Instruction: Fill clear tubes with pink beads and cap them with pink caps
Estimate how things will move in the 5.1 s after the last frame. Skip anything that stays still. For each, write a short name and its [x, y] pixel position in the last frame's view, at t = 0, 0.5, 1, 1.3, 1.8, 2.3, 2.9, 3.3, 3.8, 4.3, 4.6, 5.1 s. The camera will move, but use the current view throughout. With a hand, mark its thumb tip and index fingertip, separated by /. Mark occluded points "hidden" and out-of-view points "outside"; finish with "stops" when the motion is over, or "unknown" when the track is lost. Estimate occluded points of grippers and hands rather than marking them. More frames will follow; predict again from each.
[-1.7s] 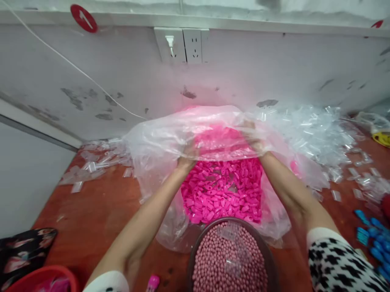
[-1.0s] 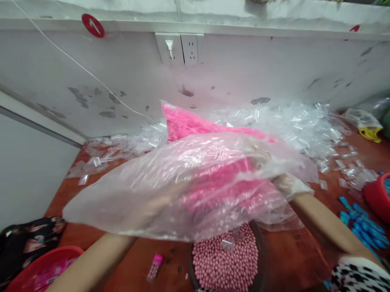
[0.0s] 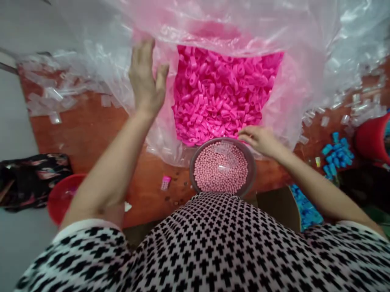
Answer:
large clear plastic bag of pink caps: [219, 73] [222, 84] stops
small clear tube: hidden [219, 171] [220, 175] [222, 177] [223, 175] [223, 174] [218, 169] [221, 179] [222, 192] [219, 188] [215, 188] [218, 197]
pink cap: hidden hidden hidden hidden hidden hidden [254, 124] [250, 202] [230, 222] [223, 214] [219, 213] [218, 214]
left hand: [171, 68]/[158, 53] [215, 175]/[216, 168] [219, 182]/[219, 173] [221, 186]/[223, 179] [219, 173]/[218, 175] [223, 179]/[224, 177] [218, 173]/[222, 162] [225, 191]/[226, 174] [226, 200]/[230, 190] [222, 195]/[226, 186] [215, 195]/[218, 183] [219, 202]/[224, 195]
right hand: [238, 136]/[236, 136] [223, 173]/[222, 169] [221, 181]/[219, 176] [220, 184]/[219, 182] [248, 155]/[244, 154] [248, 108]/[245, 102] [248, 116]/[250, 110] [245, 184]/[242, 170] [230, 205]/[230, 197] [227, 202]/[225, 189] [240, 204]/[235, 188] [221, 197]/[218, 194]

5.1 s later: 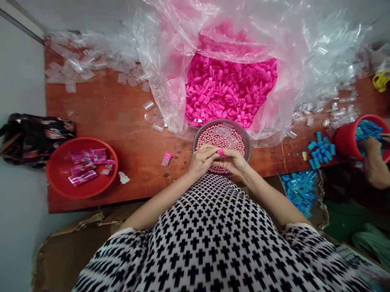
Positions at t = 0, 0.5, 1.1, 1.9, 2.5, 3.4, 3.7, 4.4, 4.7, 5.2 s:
small clear tube: [218, 156] [181, 159] [177, 160] [172, 160] stops
pink cap: [221, 152] [187, 157] hidden hidden [172, 167] stops
small clear tube: hidden hidden hidden [225, 139] [213, 149] [210, 180] [199, 199] [203, 146] [209, 148] [218, 150]
small clear tube: hidden hidden hidden [232, 139] [220, 147] [218, 176] [228, 189] [234, 145] [238, 146] hidden
left hand: [220, 155]/[224, 153] [184, 155]/[187, 152] [202, 121]/[204, 119] [225, 142]/[224, 140] [214, 151]/[212, 150] [219, 185]/[217, 185] [201, 196]/[199, 202] [204, 148]/[204, 146] [214, 150]/[214, 153] [221, 153]/[221, 151]
right hand: [222, 152]/[219, 152] [209, 150]/[208, 150] [221, 152]/[220, 151] [232, 143]/[232, 135] [223, 147]/[220, 142] [222, 181]/[226, 182] [251, 186]/[248, 195] [237, 144]/[236, 139] [244, 148]/[241, 146] [214, 118]/[212, 119]

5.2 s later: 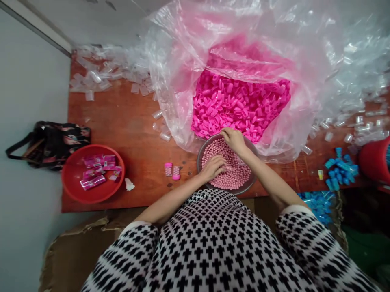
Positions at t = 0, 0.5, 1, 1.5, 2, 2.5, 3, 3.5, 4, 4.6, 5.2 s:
small clear tube: [224, 166] [214, 154] [219, 154] [221, 164] [217, 165] [217, 165] [205, 164] [177, 158] stops
pink cap: hidden [220, 125] [223, 149] [225, 157] [221, 161] [218, 158] [204, 156] [194, 157] [183, 159] stops
small clear tube: hidden hidden hidden [245, 166] [245, 166] [245, 166] [245, 166] [240, 149] [231, 158] [226, 161] [217, 152]
left hand: [227, 170]/[227, 167] [212, 159]/[212, 151] [222, 165]/[224, 159] [227, 175]/[225, 176] [222, 174]/[222, 170] [220, 168]/[217, 167] [202, 167]/[202, 164] [195, 160]/[194, 153] [225, 161]/[227, 160] [226, 163]/[228, 161] [216, 156]/[218, 150]
right hand: [222, 133]/[220, 132] [214, 127]/[215, 124] [225, 164]/[223, 158] [225, 176]/[227, 170] [218, 181]/[218, 161] [212, 171]/[216, 157] [203, 183]/[205, 155] [240, 143]/[242, 137] [230, 162]/[228, 158] [207, 133]/[206, 131] [220, 144]/[218, 137]

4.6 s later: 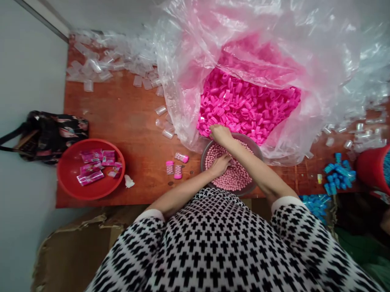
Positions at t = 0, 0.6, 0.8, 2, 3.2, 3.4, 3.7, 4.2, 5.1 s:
small clear tube: [230, 162] [224, 152] [225, 157] [225, 164] hidden hidden [178, 162] stops
pink cap: hidden [228, 138] [228, 150] [228, 160] [191, 162] [185, 162] stops
left hand: [229, 164]/[232, 162] [222, 157]/[224, 151] [227, 162]/[229, 154] [229, 171]/[231, 164] [207, 127]/[212, 125] [210, 114]/[214, 112] [149, 114]/[149, 111] [163, 124]/[159, 122] [233, 168]/[235, 167]
right hand: [212, 132]/[211, 131] [228, 145]/[226, 137] [233, 162]/[229, 153] [249, 172]/[238, 164] [233, 138]/[231, 139] [237, 147]/[235, 146] [234, 150]/[233, 151] [221, 150]/[219, 149] [252, 152]/[249, 150]

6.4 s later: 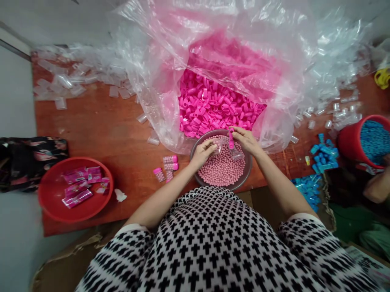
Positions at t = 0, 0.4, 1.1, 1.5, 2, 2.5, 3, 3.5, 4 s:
small clear tube: [218, 147] [224, 152] [222, 153] [222, 155] [221, 159] [219, 164] [217, 163] [217, 160] [210, 154]
pink cap: hidden [238, 147] [228, 151] [227, 150] [224, 157] [223, 162] [221, 159] [221, 156] [215, 149]
left hand: [217, 146]/[218, 141] [223, 156]/[225, 156] [224, 157]/[226, 151] [226, 161]/[226, 154] [223, 161]/[226, 158] [220, 165]/[222, 167] [218, 166]/[221, 161] [218, 163]/[222, 161] [210, 156]/[212, 149]

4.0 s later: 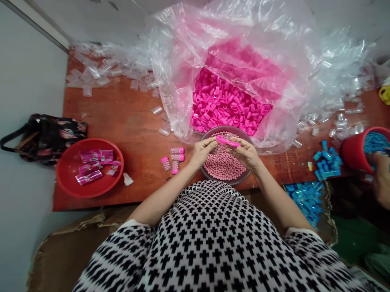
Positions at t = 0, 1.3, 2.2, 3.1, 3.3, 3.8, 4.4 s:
small clear tube: [216, 144] [178, 155] [183, 165] stops
pink cap: [221, 140] [181, 150] [185, 160] stops
small clear tube: [157, 110] [157, 110] [169, 128] [218, 148] [227, 152] [221, 141] [224, 141]
pink cap: hidden hidden hidden hidden hidden [246, 112] [230, 134]
left hand: [218, 143]/[219, 138] [176, 148]/[179, 147] [173, 130]/[167, 124] [226, 155]/[226, 157] [228, 154]/[229, 153] [222, 143]/[223, 139] [226, 145]/[227, 139]
right hand: [236, 147]/[230, 140] [210, 147]/[208, 148] [200, 145]/[199, 136] [241, 147]/[237, 147] [245, 133]/[242, 133] [244, 110]/[246, 107] [232, 136]/[229, 131]

